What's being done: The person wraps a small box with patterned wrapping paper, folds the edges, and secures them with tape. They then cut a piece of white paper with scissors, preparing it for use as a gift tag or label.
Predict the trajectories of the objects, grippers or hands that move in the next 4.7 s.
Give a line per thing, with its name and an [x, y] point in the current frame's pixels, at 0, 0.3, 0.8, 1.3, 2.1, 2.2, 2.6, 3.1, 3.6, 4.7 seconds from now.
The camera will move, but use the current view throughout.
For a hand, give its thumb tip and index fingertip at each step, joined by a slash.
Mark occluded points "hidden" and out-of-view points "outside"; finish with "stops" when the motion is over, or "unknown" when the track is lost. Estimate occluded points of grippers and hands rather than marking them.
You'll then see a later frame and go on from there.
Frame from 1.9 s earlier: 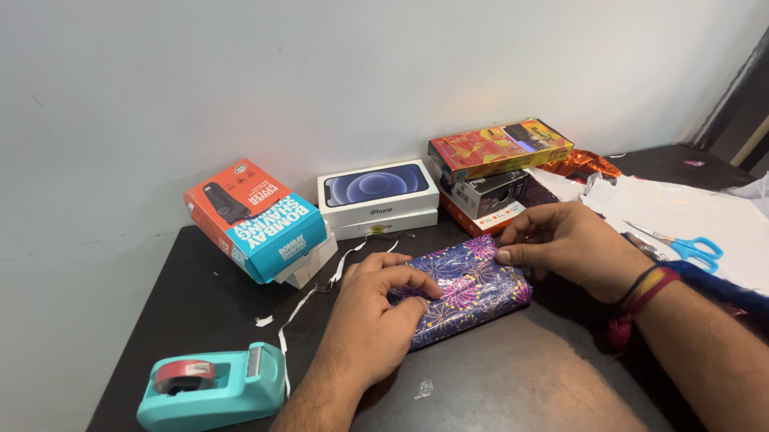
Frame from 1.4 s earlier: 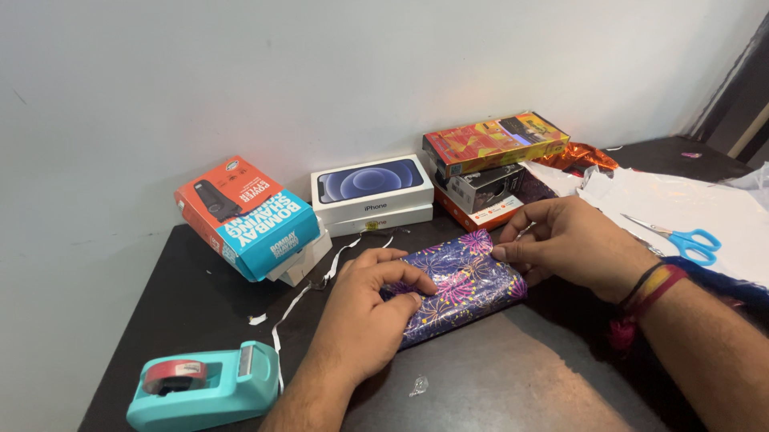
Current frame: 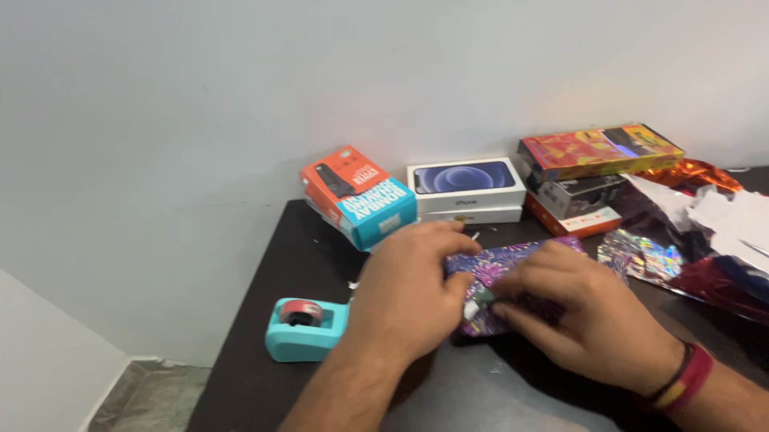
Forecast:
small box in purple fireworks wrapping paper: [511, 270] [485, 275] [504, 267] [504, 267] [504, 267] [504, 267] [504, 267] [504, 267] [536, 272] [493, 274]
piece of clear tape: hidden hidden hidden hidden [375, 296] [376, 297] [382, 303] [553, 226] [568, 238] [559, 255]
left hand: [469, 276]/[473, 250] [337, 260]/[337, 250] [325, 261]/[331, 258] [321, 265]/[330, 265] [349, 281]/[347, 279] [350, 282]/[347, 278] [346, 280]/[343, 280] [425, 260]/[422, 253] [517, 285]/[508, 241] [472, 338]/[532, 304]
right hand: [507, 315]/[503, 295] [477, 314]/[473, 298] [344, 288]/[344, 281] [338, 299]/[358, 303] [383, 288]/[382, 299] [382, 290]/[380, 301] [381, 293]/[384, 307] [554, 222]/[542, 226] [582, 250]/[562, 227] [574, 259]/[562, 247]

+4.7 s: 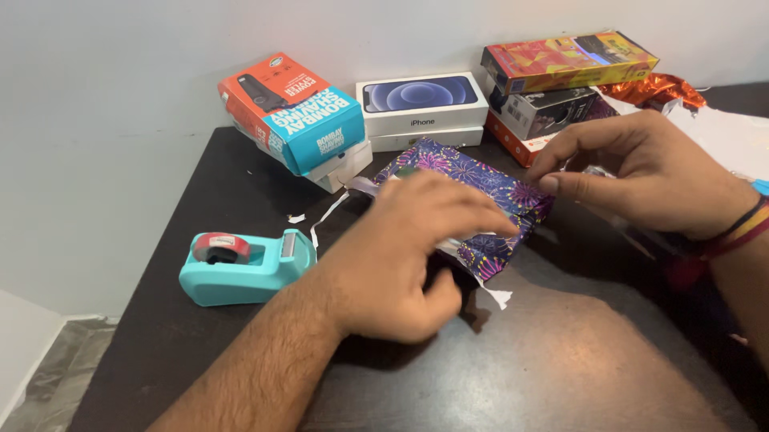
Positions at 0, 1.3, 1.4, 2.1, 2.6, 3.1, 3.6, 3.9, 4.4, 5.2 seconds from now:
small box in purple fireworks wrapping paper: [463, 198] [485, 187] [483, 189] [484, 196] [483, 193] [493, 192] stops
piece of clear tape: [537, 186] [555, 152] [560, 158] [540, 224] [536, 225] [544, 223] [538, 225] [540, 231] [533, 227] hidden
left hand: [439, 281]/[508, 237] [523, 222]/[522, 185] [516, 218]/[519, 185] [520, 218]/[520, 186] [529, 228]/[522, 186] [530, 228]/[525, 186] [534, 226]/[525, 185] [530, 226]/[522, 185] [535, 230]/[525, 184] [530, 225]/[521, 186]
right hand: [554, 189]/[540, 177] [570, 153]/[552, 151] [576, 156]/[557, 162] [545, 221]/[550, 237] [544, 219]/[549, 232] [553, 209]/[550, 234] [546, 229]/[581, 235] [539, 234]/[566, 236] [534, 227]/[565, 231] [531, 245]/[582, 225]

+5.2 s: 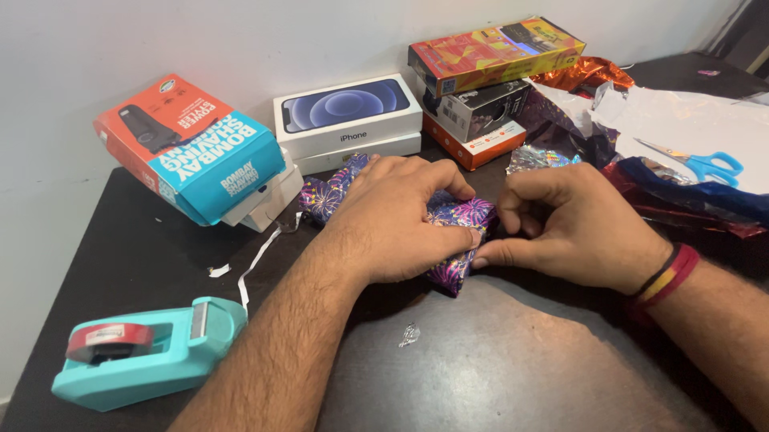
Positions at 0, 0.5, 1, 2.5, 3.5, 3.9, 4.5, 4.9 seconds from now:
small box in purple fireworks wrapping paper: [428, 216] [427, 220] [437, 227] [442, 264] [440, 266] [420, 280] [367, 322] [367, 322]
left hand: [474, 243]/[462, 199] [422, 203]/[451, 172] [407, 216]/[429, 185] [418, 297]/[391, 269] [400, 274]/[409, 253] [381, 276]/[385, 253] [122, 278]/[146, 263] [135, 278]/[166, 273]
right hand: [479, 262]/[528, 235] [517, 214]/[516, 197] [464, 279]/[459, 153] [480, 251]/[463, 228] [476, 249]/[479, 238] [465, 249]/[459, 238] [194, 293]/[193, 282] [181, 296]/[214, 295]

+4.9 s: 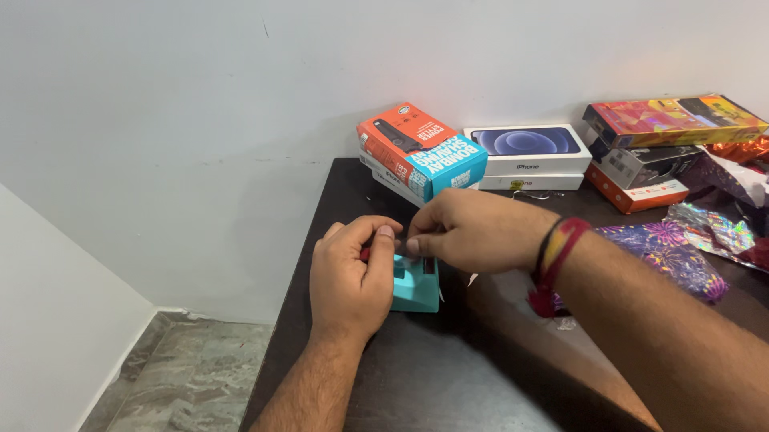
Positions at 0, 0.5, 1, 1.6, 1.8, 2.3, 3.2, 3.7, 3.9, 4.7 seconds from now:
small box in purple fireworks wrapping paper: [655, 256] [655, 256] [655, 256] [655, 256] [655, 256] [654, 266] [621, 267] [615, 272] [617, 270] [622, 272]
piece of clear tape: hidden hidden [439, 265] [453, 262] [550, 207] [623, 216] [613, 252] [600, 253] [600, 252] [604, 231]
left hand: [387, 228]/[398, 231] [390, 233]/[401, 231] [421, 252]/[411, 250] [417, 246]/[410, 249] [412, 242]/[407, 244] [594, 259]/[572, 247] [582, 273]/[571, 263] [585, 273]/[573, 256] [585, 271]/[584, 254] [599, 244]/[590, 243]
right hand: [407, 249]/[417, 256] [427, 251]/[444, 261] [443, 259]/[437, 272] [459, 252]/[459, 263] [560, 213]/[534, 202] [642, 220]/[614, 216] [624, 256]/[624, 264] [610, 259]/[598, 256] [611, 258]/[598, 254] [616, 233]/[600, 239]

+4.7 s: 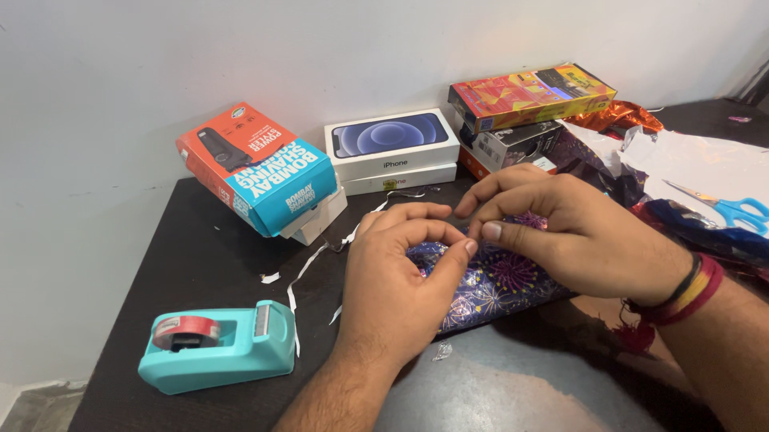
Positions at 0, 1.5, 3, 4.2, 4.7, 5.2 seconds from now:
small box in purple fireworks wrapping paper: [495, 278] [501, 273] [500, 278] [508, 272] [505, 277] [474, 287]
piece of clear tape: [472, 234] [495, 251] [491, 264] [503, 260] hidden hidden
left hand: [468, 251]/[461, 250] [466, 275]/[459, 272] [480, 279]/[462, 274] [478, 270]/[475, 264] [431, 268]/[445, 239] [265, 254]/[268, 240]
right hand: [484, 234]/[473, 242] [523, 242]/[525, 249] [507, 258]/[516, 263] [516, 258]/[553, 229] [517, 215]/[533, 212] [444, 337]/[427, 285]

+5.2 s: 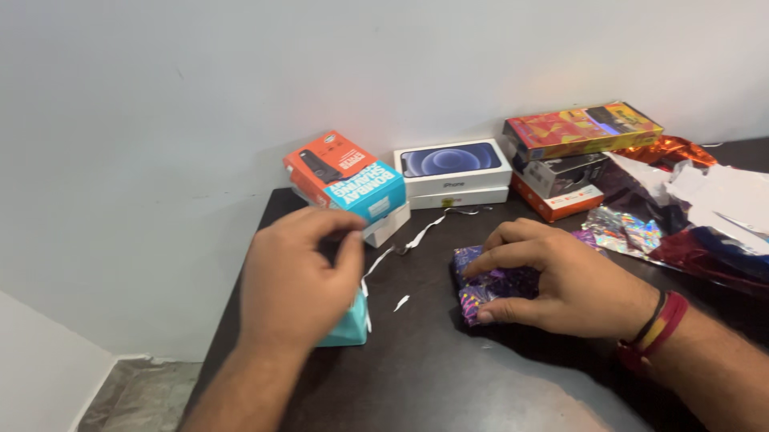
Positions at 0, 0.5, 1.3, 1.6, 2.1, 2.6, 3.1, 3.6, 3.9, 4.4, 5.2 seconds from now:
small box in purple fireworks wrapping paper: [517, 278] [528, 267] [528, 267] [528, 267] [528, 267] [528, 267] [528, 267] [528, 267] [528, 267] [525, 278] [512, 274]
piece of clear tape: hidden hidden hidden hidden hidden [361, 286] [371, 301] [479, 238] [499, 232] [499, 237] hidden
left hand: [354, 239]/[355, 229] [318, 269]/[321, 277] [309, 255]/[315, 272] [308, 254]/[314, 269] [309, 259]/[315, 276] [345, 289]/[326, 290] [347, 293]/[328, 293] [330, 257]/[322, 259] [450, 274]/[426, 258] [477, 297]/[452, 315] [467, 297]/[442, 270]
right hand: [488, 321]/[475, 279] [408, 282]/[407, 272] [325, 285]/[344, 281] [329, 300]/[351, 298] [334, 286]/[353, 295] [361, 282]/[372, 298] [362, 307]/[379, 310] [490, 237]/[474, 242] [511, 236]/[488, 228] [513, 245]/[489, 228] [524, 317]/[478, 223]

